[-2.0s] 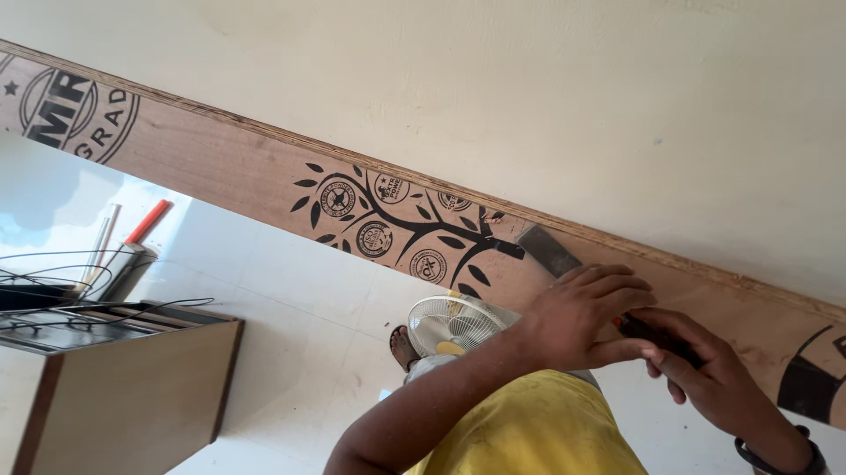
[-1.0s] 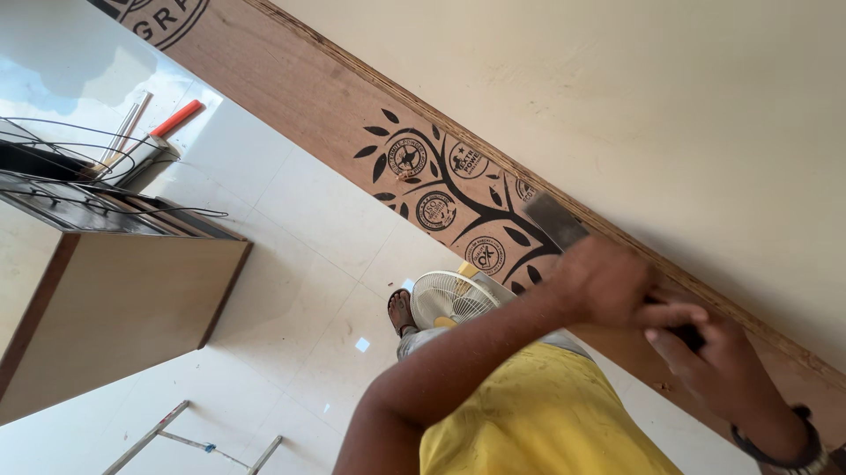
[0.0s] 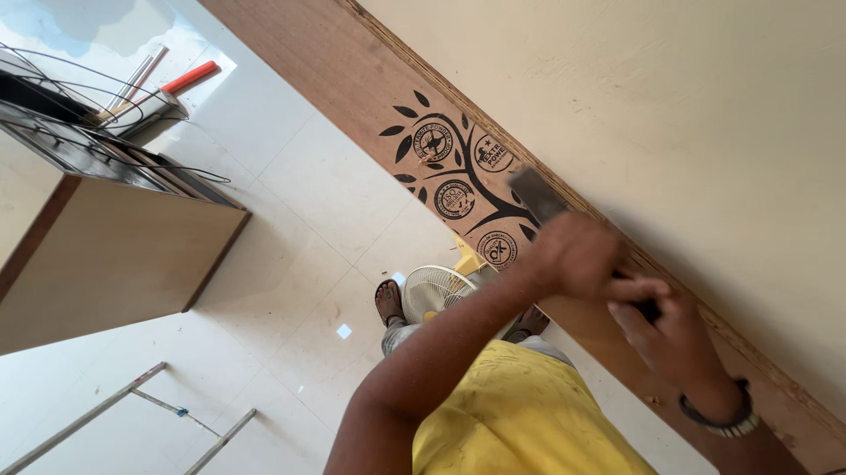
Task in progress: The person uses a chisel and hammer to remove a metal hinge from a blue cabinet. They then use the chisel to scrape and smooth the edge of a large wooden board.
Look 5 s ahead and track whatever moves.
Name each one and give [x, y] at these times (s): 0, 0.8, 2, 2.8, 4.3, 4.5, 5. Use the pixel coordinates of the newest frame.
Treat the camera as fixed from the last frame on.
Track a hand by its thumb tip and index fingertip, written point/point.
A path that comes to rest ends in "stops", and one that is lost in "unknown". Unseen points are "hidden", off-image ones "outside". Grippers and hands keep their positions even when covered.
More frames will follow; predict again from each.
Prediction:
wide chisel with dark handle: [590, 251] [558, 224] [440, 259] [294, 187] [325, 30] [319, 22] [340, 33]
left hand: [662, 296]/[590, 278] [412, 176]/[385, 117] [371, 198]/[370, 110] [247, 182]/[271, 209] [284, 5]/[282, 32] [287, 2]/[285, 27] [301, 17]/[293, 33]
right hand: [610, 302]/[611, 300] [580, 263]/[579, 227] [418, 313]/[447, 286] [282, 196]/[281, 205] outside/[300, 11] outside/[308, 15] outside/[323, 31]

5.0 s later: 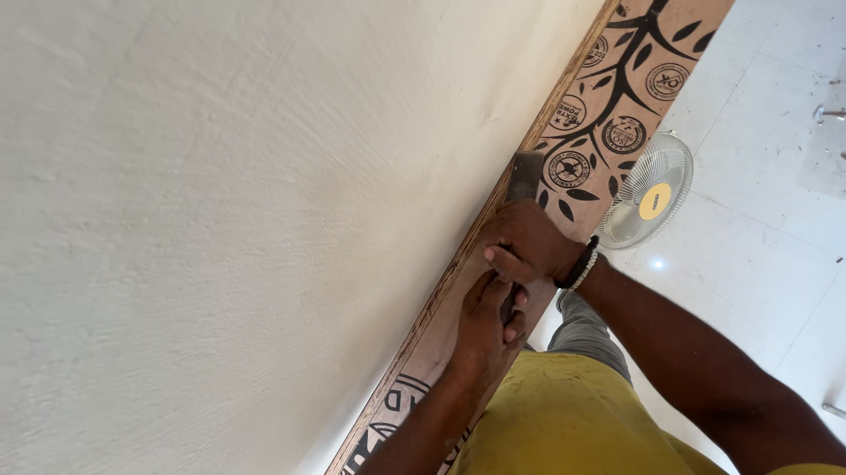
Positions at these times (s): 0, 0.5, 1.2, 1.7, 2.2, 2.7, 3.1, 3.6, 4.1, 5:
wide chisel with dark handle: [516, 240] [520, 237] [532, 221] [547, 204] [551, 190] [570, 136] [589, 111] [602, 99] [644, 37] [749, 144]
left hand: [506, 279]/[519, 289] [512, 270]/[523, 278] [518, 255]/[531, 265] [533, 227]/[545, 233] [535, 219]/[545, 226] [554, 160]/[565, 172] [569, 133]/[580, 155] [582, 136]/[592, 146] [628, 73]/[638, 85] [605, 210]/[534, 174]
right hand: [485, 258]/[508, 262] [491, 253]/[510, 255] [500, 234]/[523, 238] [522, 201]/[527, 206] [523, 191]/[543, 198] [544, 128]/[561, 140] [556, 105]/[567, 127] [578, 96]/[587, 115] [618, 38]/[629, 51] [735, 178]/[718, 166]

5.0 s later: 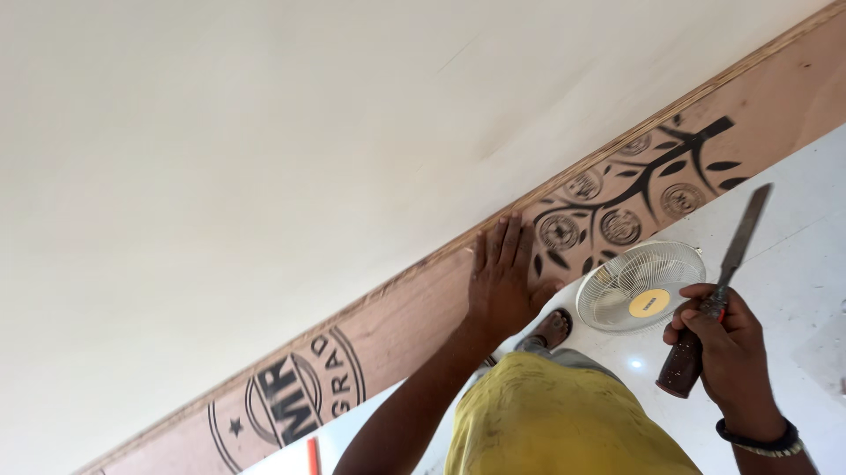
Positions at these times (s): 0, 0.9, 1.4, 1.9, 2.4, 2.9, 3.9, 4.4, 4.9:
wide chisel with dark handle: [718, 292] [569, 321] [554, 285] [563, 240] [564, 247] [520, 268] [458, 279] [370, 330] [257, 404]
left hand: [567, 284]/[526, 224] [470, 335]/[396, 326] [512, 333]/[454, 324] [619, 261]/[579, 227] [614, 275]/[579, 238] [562, 292]/[530, 262] [505, 288]/[472, 266] [407, 341]/[378, 330] [280, 420]/[260, 398]
right hand: [691, 314]/[684, 297] [571, 344]/[548, 319] [578, 311]/[539, 273] [625, 205]/[605, 224] [615, 220]/[611, 231] [565, 248]/[558, 250] [491, 251]/[491, 254] [401, 298]/[400, 302] [287, 374]/[286, 377]

